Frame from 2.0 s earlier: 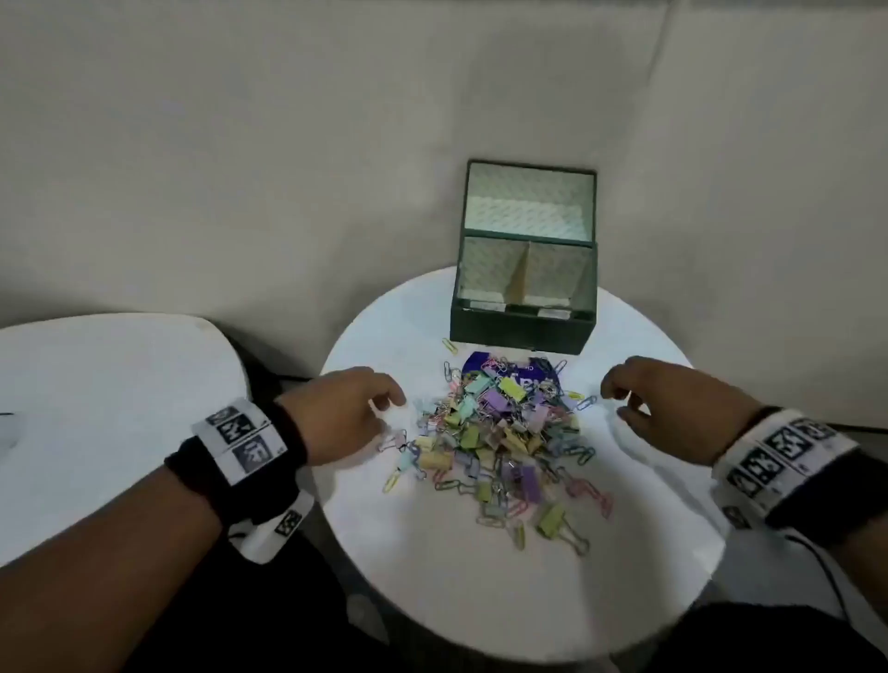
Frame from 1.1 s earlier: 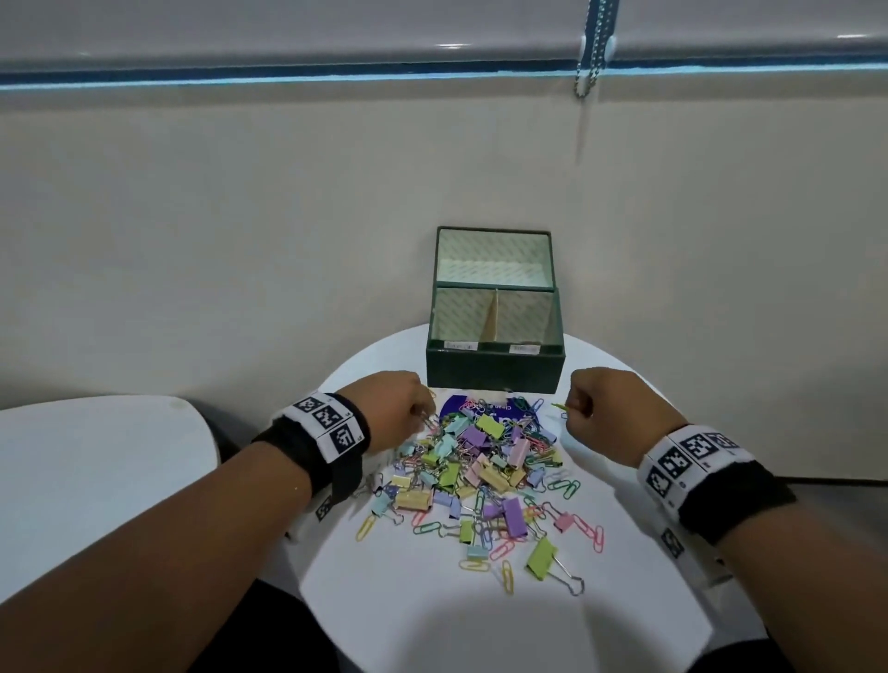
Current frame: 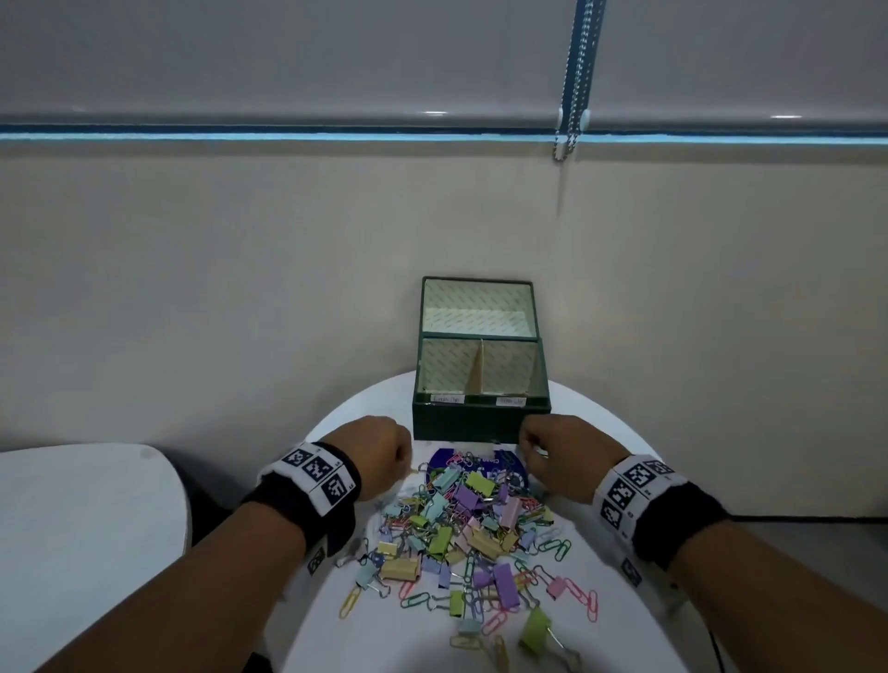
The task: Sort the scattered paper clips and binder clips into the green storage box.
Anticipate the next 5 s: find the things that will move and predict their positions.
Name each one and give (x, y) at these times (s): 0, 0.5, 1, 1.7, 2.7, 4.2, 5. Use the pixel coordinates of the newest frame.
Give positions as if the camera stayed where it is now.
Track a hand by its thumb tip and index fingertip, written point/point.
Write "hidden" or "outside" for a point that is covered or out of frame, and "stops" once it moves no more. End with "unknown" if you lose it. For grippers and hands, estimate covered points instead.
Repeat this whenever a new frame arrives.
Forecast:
left hand: (403, 452)/(405, 465) (412, 444)/(412, 452) (508, 354)/(498, 357) (421, 477)/(445, 460) (398, 487)/(398, 493) (477, 361)/(488, 360) (443, 456)/(474, 455)
right hand: (526, 450)/(531, 459) (539, 361)/(521, 353) (562, 481)/(557, 492) (555, 475)/(525, 470) (519, 463)/(500, 460) (534, 360)/(509, 347) (523, 480)/(518, 481)

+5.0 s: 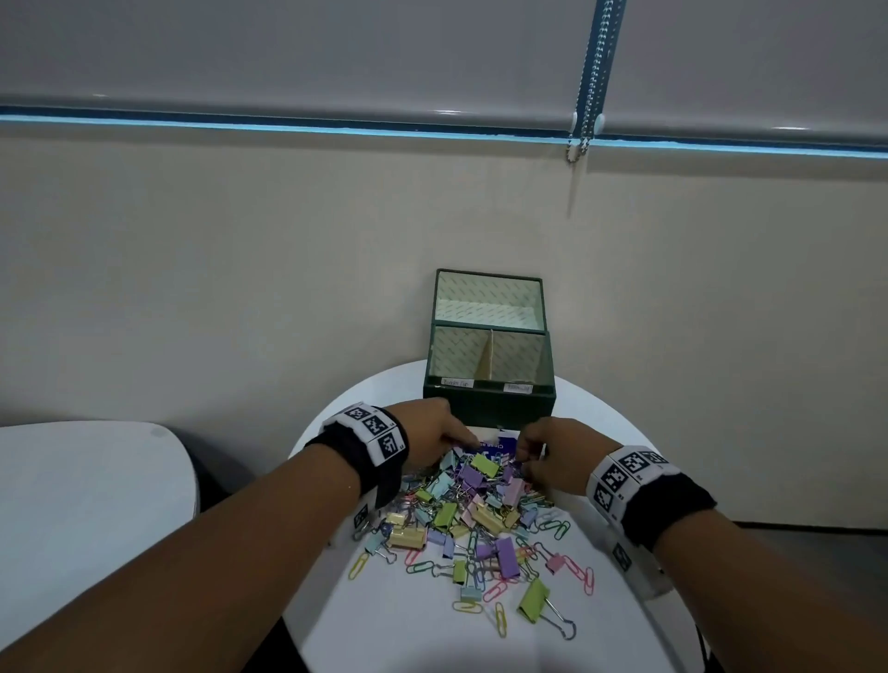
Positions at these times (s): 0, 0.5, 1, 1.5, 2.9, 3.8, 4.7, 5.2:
left hand: (449, 440)/(479, 441) (432, 447)/(427, 444) (429, 428)/(440, 423) (427, 423)/(427, 428) (354, 475)/(361, 469) (402, 432)/(398, 436) (410, 416)/(417, 415) (398, 467)/(393, 465)
right hand: (525, 466)/(520, 466) (526, 463)/(523, 470) (525, 458)/(523, 467) (531, 426)/(520, 415) (538, 438)/(529, 449) (526, 447)/(527, 453) (540, 350)/(525, 330) (544, 488)/(534, 468)

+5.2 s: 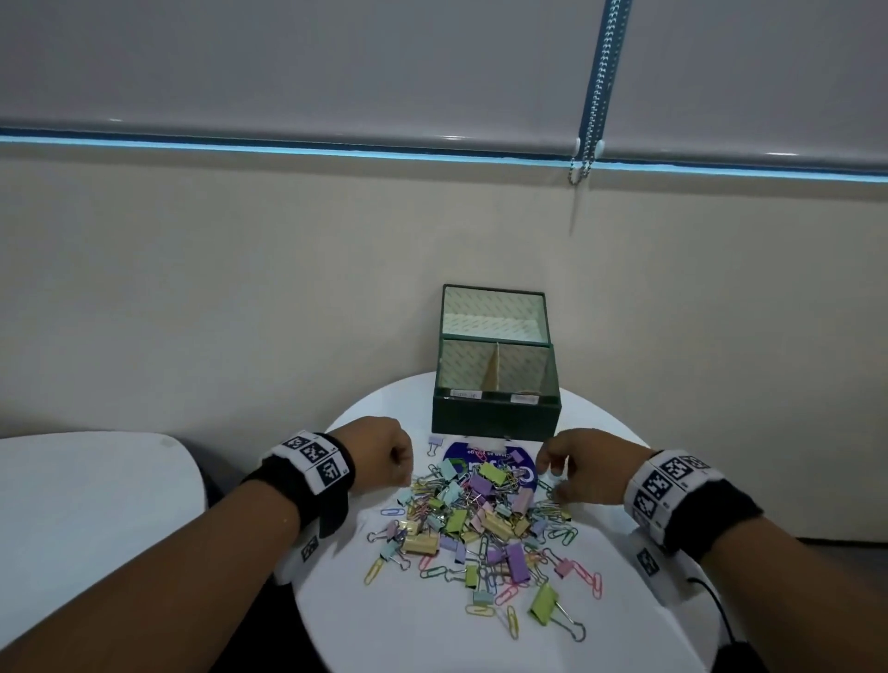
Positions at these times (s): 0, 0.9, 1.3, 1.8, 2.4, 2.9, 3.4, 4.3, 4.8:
left hand: (409, 476)/(403, 474) (377, 451)/(399, 466) (396, 506)/(396, 482) (408, 486)/(400, 478) (367, 437)/(368, 432) (376, 439)/(366, 433) (388, 480)/(375, 485) (510, 359)/(519, 363) (414, 443)/(429, 436)
right hand: (550, 496)/(540, 477) (545, 491)/(525, 474) (553, 505)/(531, 482) (549, 470)/(539, 471) (553, 450)/(534, 450) (551, 492)/(560, 499) (571, 456)/(558, 467) (569, 469)/(570, 480) (549, 463)/(550, 476)

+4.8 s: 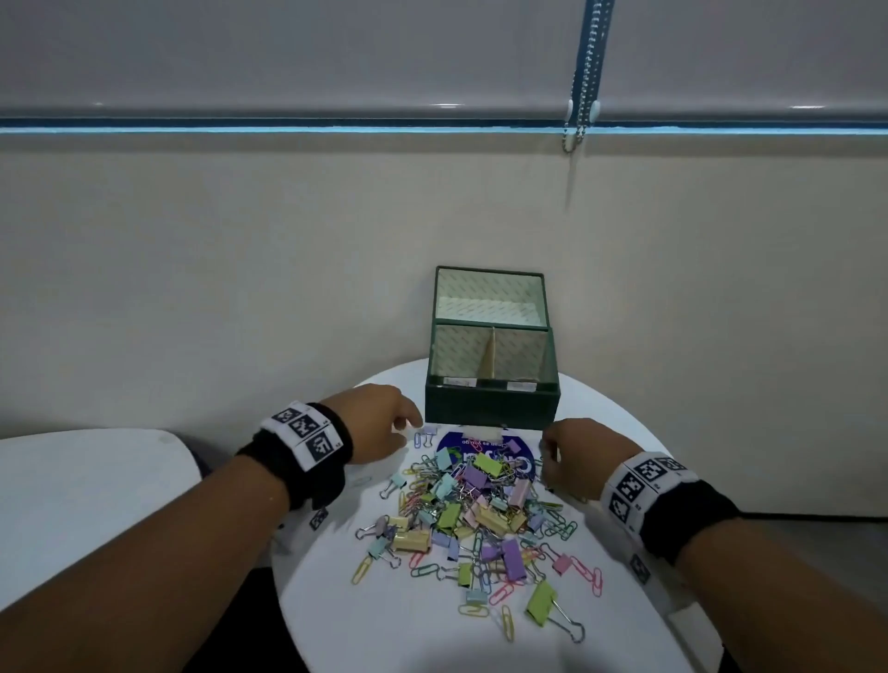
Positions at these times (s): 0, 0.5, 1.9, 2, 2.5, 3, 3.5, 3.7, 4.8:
white paper clip: hidden hidden hidden hidden hidden hidden (500, 354) (529, 349) hidden
left hand: (404, 434)/(420, 426) (409, 444)/(405, 452) (369, 480)/(378, 481) (367, 480)/(382, 470) (354, 485)/(365, 477) (345, 493)/(336, 500) (500, 344)/(490, 357) (530, 346)/(509, 352) (387, 562)/(390, 494)
right hand: (547, 451)/(548, 463) (517, 366)/(512, 335) (529, 452)/(535, 454) (511, 431)/(516, 436) (464, 428)/(484, 434) (482, 361)/(495, 370) (571, 375)/(538, 368) (599, 491)/(569, 494) (602, 525)/(577, 518)

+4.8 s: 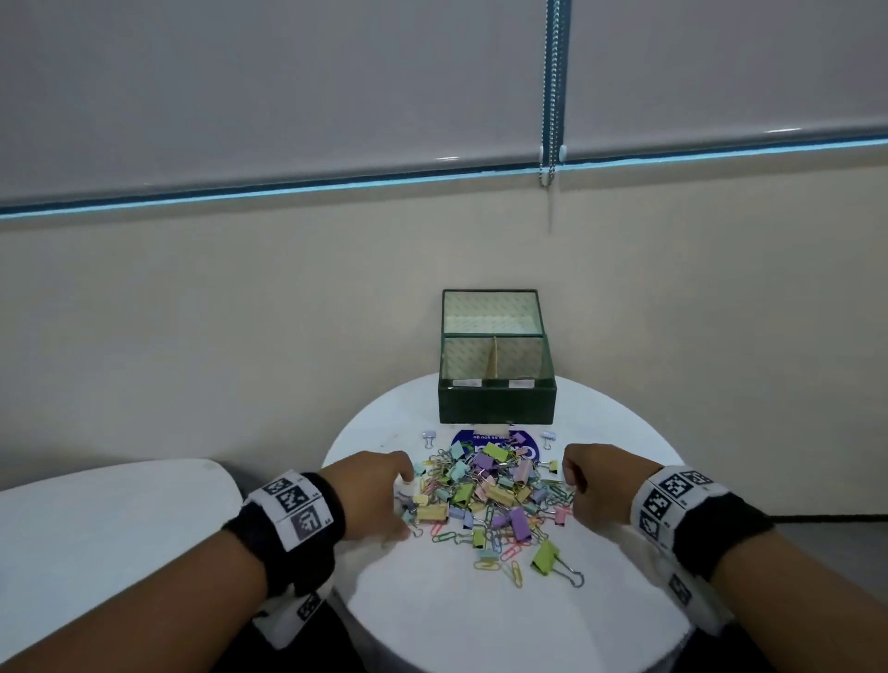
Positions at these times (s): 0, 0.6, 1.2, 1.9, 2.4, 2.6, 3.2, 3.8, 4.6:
left hand: (411, 532)/(412, 478) (387, 532)/(384, 508) (365, 469)/(377, 469) (396, 502)/(392, 501) (396, 420)/(388, 436) (431, 441)/(424, 449) (422, 440)/(412, 448) (522, 345)/(519, 353) (470, 496)/(493, 454)
right hand: (596, 492)/(574, 488) (584, 471)/(584, 486) (566, 499)/(564, 497) (562, 497)/(549, 486) (570, 452)/(580, 471) (563, 440)/(580, 462) (561, 438)/(577, 457) (527, 348)/(518, 358) (561, 494)/(568, 485)

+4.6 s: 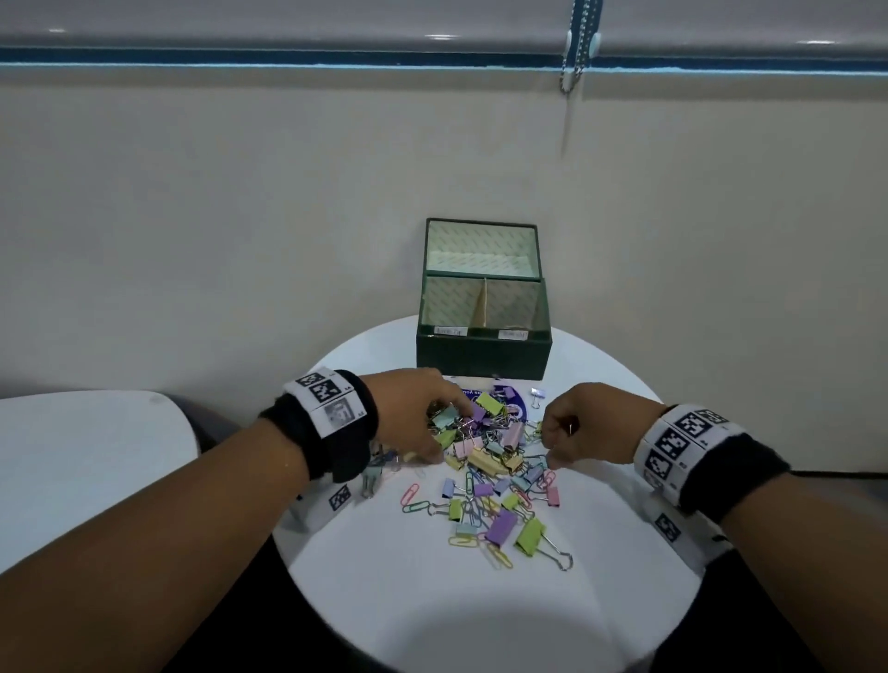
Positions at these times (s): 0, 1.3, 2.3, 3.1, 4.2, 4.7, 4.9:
left hand: (449, 460)/(478, 414) (439, 489)/(439, 469) (431, 479)/(419, 477) (431, 453)/(424, 469) (516, 295)/(505, 305) (515, 326)/(516, 327) (501, 440)/(498, 437)
right hand: (550, 461)/(559, 452) (546, 440)/(553, 452) (538, 466)/(538, 454) (561, 499)/(565, 497) (558, 443)/(543, 453) (561, 424)/(546, 432) (541, 413)/(542, 424)

